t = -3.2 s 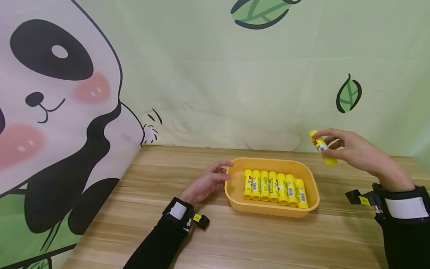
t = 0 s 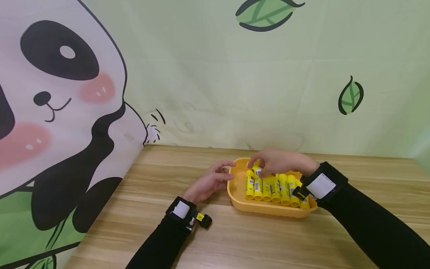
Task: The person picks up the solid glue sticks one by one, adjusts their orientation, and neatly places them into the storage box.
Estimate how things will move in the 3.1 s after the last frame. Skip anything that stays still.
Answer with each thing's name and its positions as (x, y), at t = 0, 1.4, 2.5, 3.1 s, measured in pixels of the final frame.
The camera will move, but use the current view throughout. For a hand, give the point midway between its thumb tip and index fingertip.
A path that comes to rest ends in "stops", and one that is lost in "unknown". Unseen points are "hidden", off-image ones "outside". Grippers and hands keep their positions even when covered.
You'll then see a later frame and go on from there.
yellow glue stick: (259, 172) hidden (240, 187) (241, 186)
right hand: (248, 171) (235, 174) (232, 181) (235, 181)

